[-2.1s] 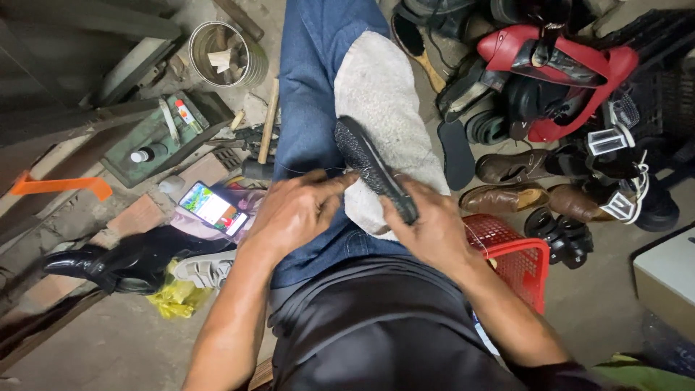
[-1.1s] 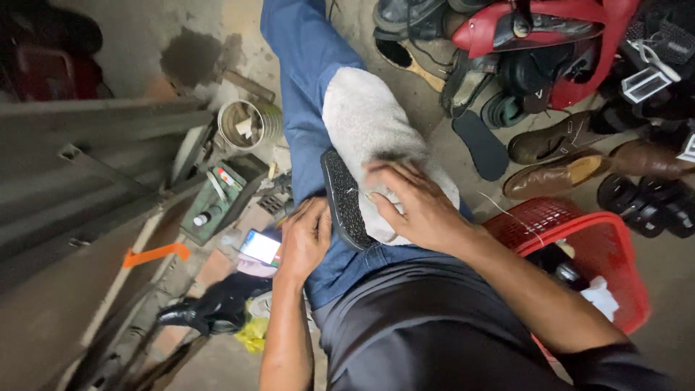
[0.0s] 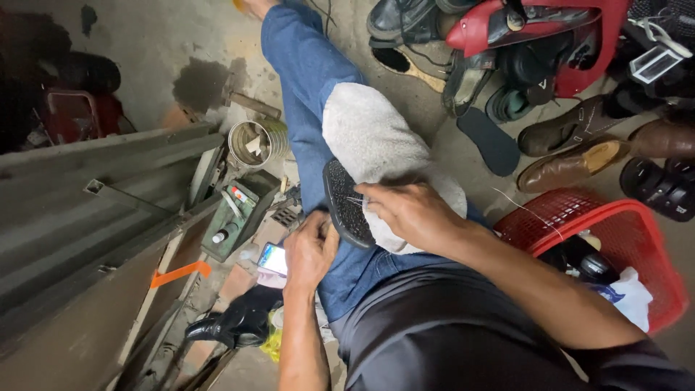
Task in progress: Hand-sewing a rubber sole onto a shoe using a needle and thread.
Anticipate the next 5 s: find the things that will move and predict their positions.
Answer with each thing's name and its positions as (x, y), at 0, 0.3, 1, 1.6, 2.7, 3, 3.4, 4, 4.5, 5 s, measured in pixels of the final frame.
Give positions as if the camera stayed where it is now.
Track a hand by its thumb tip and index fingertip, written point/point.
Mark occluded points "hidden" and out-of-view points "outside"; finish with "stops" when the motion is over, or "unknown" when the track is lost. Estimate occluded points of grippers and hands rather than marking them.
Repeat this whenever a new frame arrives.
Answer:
black stitched shoe sole: (346, 203) (347, 200) (356, 185) (366, 180) (358, 187) (362, 184) (366, 178) (387, 169) stops
sewing awl needle: (329, 215) (314, 228) (331, 210) (345, 196) (335, 211) (346, 208) (352, 207) (342, 192) (366, 191) (365, 191)
white thread: (354, 200) (323, 208) (336, 200) (355, 186) (344, 195) (391, 179) (363, 199) (314, 204) (310, 208) (309, 208)
left hand: (339, 219)/(331, 227) (319, 235)/(307, 250) (333, 214)/(339, 229) (356, 193)/(353, 184) (343, 211)/(347, 204) (353, 214)/(357, 195) (358, 212)/(364, 195) (338, 218)/(343, 193) (358, 218)/(369, 196) (357, 218)/(367, 196)
right hand: (375, 206)/(357, 187) (369, 201)/(363, 196) (358, 211)/(367, 175) (368, 203)/(402, 211) (376, 178)/(385, 184) (395, 163)/(392, 181) (369, 208)/(388, 189) (416, 170)/(426, 200) (423, 180)/(425, 196) (419, 182)/(420, 195)

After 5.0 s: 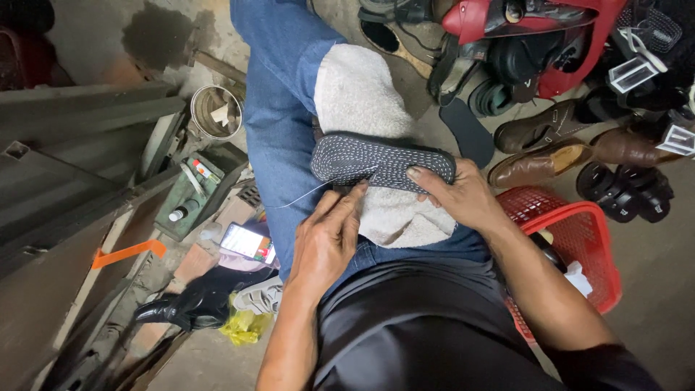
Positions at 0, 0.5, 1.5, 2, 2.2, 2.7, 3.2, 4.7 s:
black stitched shoe sole: (382, 163) (382, 164) (338, 195) (341, 192) (342, 192) (340, 191) (343, 189) (359, 177)
sewing awl needle: (366, 180) (361, 182) hidden hidden hidden hidden hidden (343, 216)
white thread: (304, 195) (302, 195) (348, 185) (378, 170) (353, 177) (352, 185) (351, 181) (345, 195)
left hand: (356, 208)/(368, 186) (348, 211)/(368, 189) (324, 203)/(334, 205) (325, 198)/(331, 207) (327, 198)/(333, 207) (325, 197)/(332, 206) (335, 199)/(336, 202) (356, 213)/(358, 228)
right hand: (418, 174)/(418, 188) (409, 181)/(418, 195) (372, 187)/(363, 163) (406, 154)/(419, 162) (392, 161)/(396, 132) (362, 190)/(367, 189) (358, 184)/(346, 176) (363, 198)/(379, 192)

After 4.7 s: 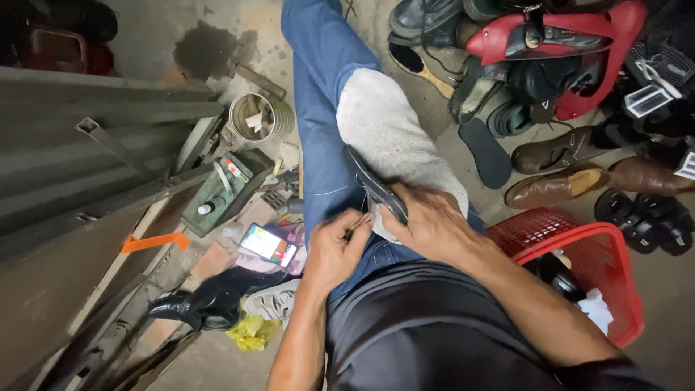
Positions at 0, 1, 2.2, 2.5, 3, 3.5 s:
sewing awl needle: (358, 223) (203, 253) (350, 212) (351, 209) (363, 207) (371, 196)
white thread: (362, 202) (319, 204) (390, 177) (419, 193) (368, 201) (334, 202)
left hand: (371, 220)/(371, 235) (183, 245)/(200, 257) (358, 216)/(365, 199) (358, 217)/(365, 194) (364, 210)/(369, 192) (371, 204)/(375, 204)
right hand: (380, 206)/(394, 202) (453, 167)/(468, 163) (409, 177)/(424, 191) (430, 180)/(431, 205) (399, 222)/(399, 199) (394, 202)/(424, 213)

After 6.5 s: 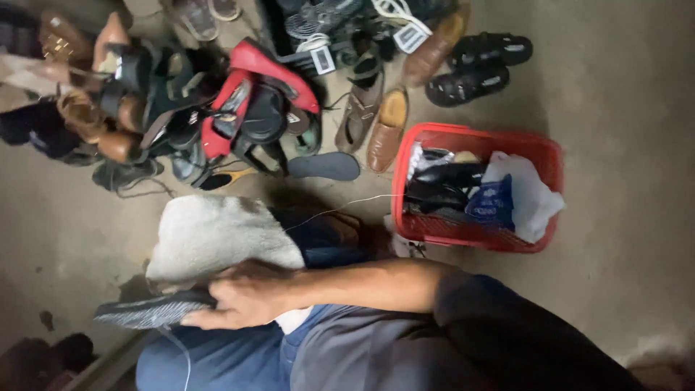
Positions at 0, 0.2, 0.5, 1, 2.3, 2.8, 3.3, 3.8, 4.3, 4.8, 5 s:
black stitched shoe sole: (154, 311) (204, 318) (215, 310) (219, 309) (231, 297) (229, 296) (214, 338) (212, 352) (209, 348) (208, 343) (205, 344)
sewing awl needle: hidden hidden (205, 343) (205, 336) (211, 322) (211, 320) (200, 355) hidden hidden hidden hidden
white thread: hidden (204, 372) outside outside (175, 372) (174, 375) (191, 366) (214, 323) (191, 352) (210, 334) (209, 334)
right hand: (198, 323)/(234, 310) (234, 311)/(262, 300) (239, 302)/(253, 307) (238, 294)/(267, 316) (256, 299)/(254, 296) (253, 299)/(252, 294) (222, 354)/(219, 340) (228, 296)/(232, 284) (201, 355)/(208, 361) (214, 334)/(212, 333) (222, 331)/(202, 327)

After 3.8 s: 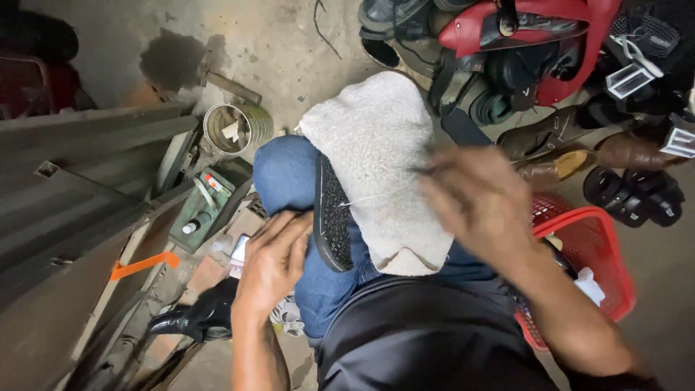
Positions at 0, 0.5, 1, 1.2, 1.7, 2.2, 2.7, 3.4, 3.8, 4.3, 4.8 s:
black stitched shoe sole: (332, 212) (334, 207) (336, 201) (335, 201) (346, 201) (349, 206) (366, 191) (376, 186) (367, 194) (355, 200) (360, 197)
sewing awl needle: hidden hidden hidden hidden (296, 231) (306, 219) (337, 240) (347, 208) (174, 303) (306, 235) (344, 224)
white thread: (375, 198) (360, 221) (353, 199) (353, 199) (310, 213) (322, 204) (334, 210) (348, 188) (272, 233) (331, 209) (353, 203)
left hand: (308, 223)/(327, 216) (317, 210)/(327, 221) (319, 206)/(330, 217) (322, 212)/(329, 222) (312, 239)/(288, 253) (317, 221)/(315, 217) (358, 236)/(358, 241) (356, 210)/(355, 209) (151, 282)/(158, 295) (323, 224)/(313, 205) (350, 227)/(358, 207)
right hand: (420, 190)/(432, 182) (378, 238)/(373, 245) (361, 204)/(353, 199) (370, 208)/(350, 185) (374, 215)/(368, 215) (351, 264)/(354, 218) (381, 222)/(396, 214) (392, 202)/(412, 208) (382, 230)/(403, 216) (388, 196)/(378, 169) (384, 234)/(383, 179)

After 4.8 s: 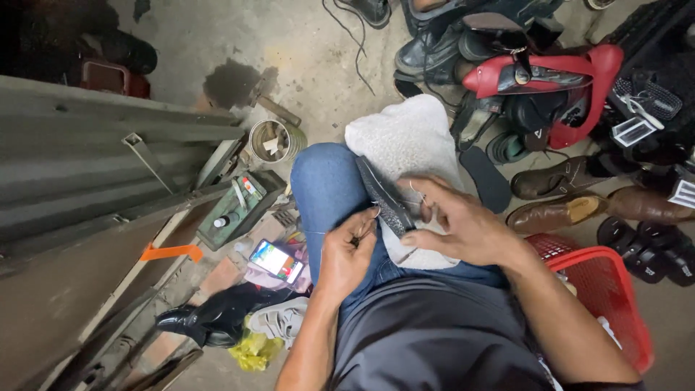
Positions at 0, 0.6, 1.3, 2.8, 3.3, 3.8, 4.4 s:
black stitched shoe sole: (386, 198) (403, 193) (409, 180) (368, 200) stops
sewing awl needle: (364, 228) (383, 223) (409, 193) hidden hidden hidden (325, 233)
white thread: (376, 206) (330, 232) (336, 222) (384, 195) (398, 220) (387, 214) (349, 212)
left hand: (370, 232)/(378, 214) (388, 225)/(397, 208) (387, 219)/(407, 198) (347, 210)/(355, 218) (357, 211)/(357, 224) (368, 216)/(354, 228) (343, 228)/(333, 243)
right hand: (405, 229)/(405, 186) (412, 217)/(433, 220) (436, 200)/(433, 203) (426, 189)/(432, 182) (404, 227)/(394, 232) (396, 219)/(377, 195) (418, 227)/(411, 238)

